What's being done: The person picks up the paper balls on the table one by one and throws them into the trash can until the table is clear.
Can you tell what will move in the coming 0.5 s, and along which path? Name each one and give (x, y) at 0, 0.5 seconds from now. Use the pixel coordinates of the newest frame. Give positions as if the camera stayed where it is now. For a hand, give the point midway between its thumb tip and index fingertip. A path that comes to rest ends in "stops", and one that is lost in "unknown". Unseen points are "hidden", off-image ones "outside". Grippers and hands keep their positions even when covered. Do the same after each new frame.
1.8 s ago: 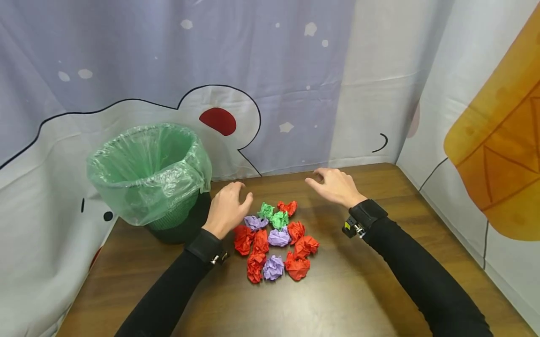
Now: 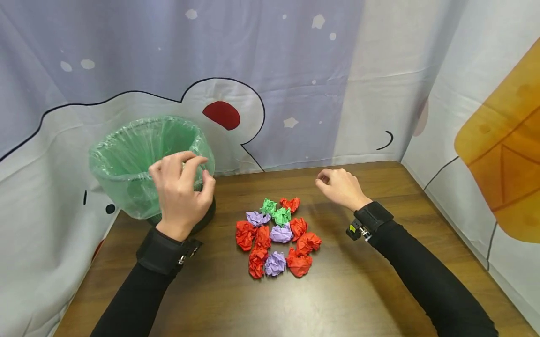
left hand: (203, 165) (176, 160)

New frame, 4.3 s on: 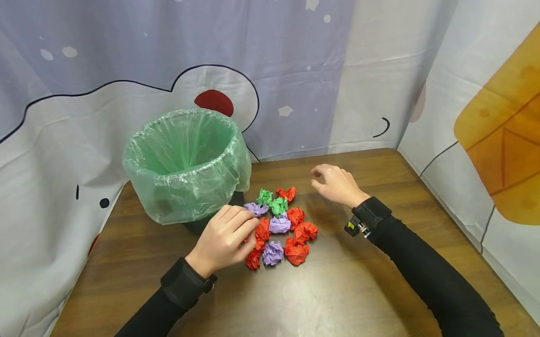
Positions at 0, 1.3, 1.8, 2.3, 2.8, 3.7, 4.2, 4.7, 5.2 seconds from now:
red crumpled paper ball: (253, 258) (253, 258) (252, 256) (248, 254) (248, 250) (215, 172) (185, 146) (182, 149) hidden
left hand: (253, 225) (259, 232) (263, 238) (256, 239) (252, 238) (213, 161) (178, 133) (179, 137) (182, 147)

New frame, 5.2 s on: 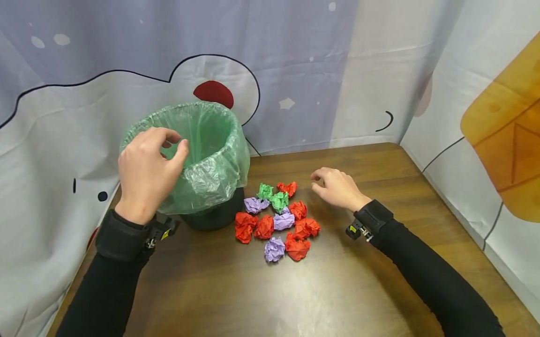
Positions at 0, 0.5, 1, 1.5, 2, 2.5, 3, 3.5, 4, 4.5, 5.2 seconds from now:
red crumpled paper ball: (298, 211) (298, 211) (298, 211) (298, 211) (298, 211) (297, 209) (297, 208) (298, 207) (296, 192) (285, 165) (261, 127)
left hand: (180, 141) (195, 160) (213, 184) (239, 208) (244, 217) (243, 218) (241, 219) (240, 219) (239, 220) (241, 221) (242, 224)
right hand: (309, 182) (302, 184) (300, 188) (296, 193) (293, 198) (291, 202) (293, 206) (295, 203) (297, 188) (286, 160) (264, 122)

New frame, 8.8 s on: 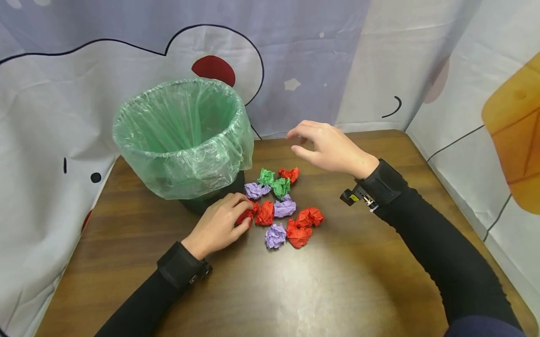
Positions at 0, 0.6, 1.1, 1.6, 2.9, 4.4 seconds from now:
red crumpled paper ball: (247, 214) (247, 214) (247, 214) (248, 215) (256, 213) (265, 194)
left hand: (250, 212) (248, 208) (250, 213) (248, 213) (253, 210) (257, 192)
right hand: (287, 146) (294, 159) (296, 163) (299, 170) (300, 174) (304, 175)

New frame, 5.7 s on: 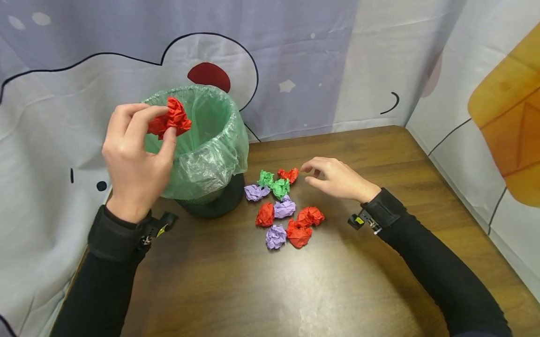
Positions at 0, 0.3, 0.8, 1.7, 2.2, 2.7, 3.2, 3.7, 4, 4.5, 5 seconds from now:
left hand: (168, 116) (169, 121) (174, 128) (195, 158) (229, 183) (244, 198) (253, 205) stops
right hand: (301, 176) (300, 176) (300, 177) (300, 180) (300, 181) (302, 182) (302, 183) (304, 185) (304, 190) (303, 205) (306, 214)

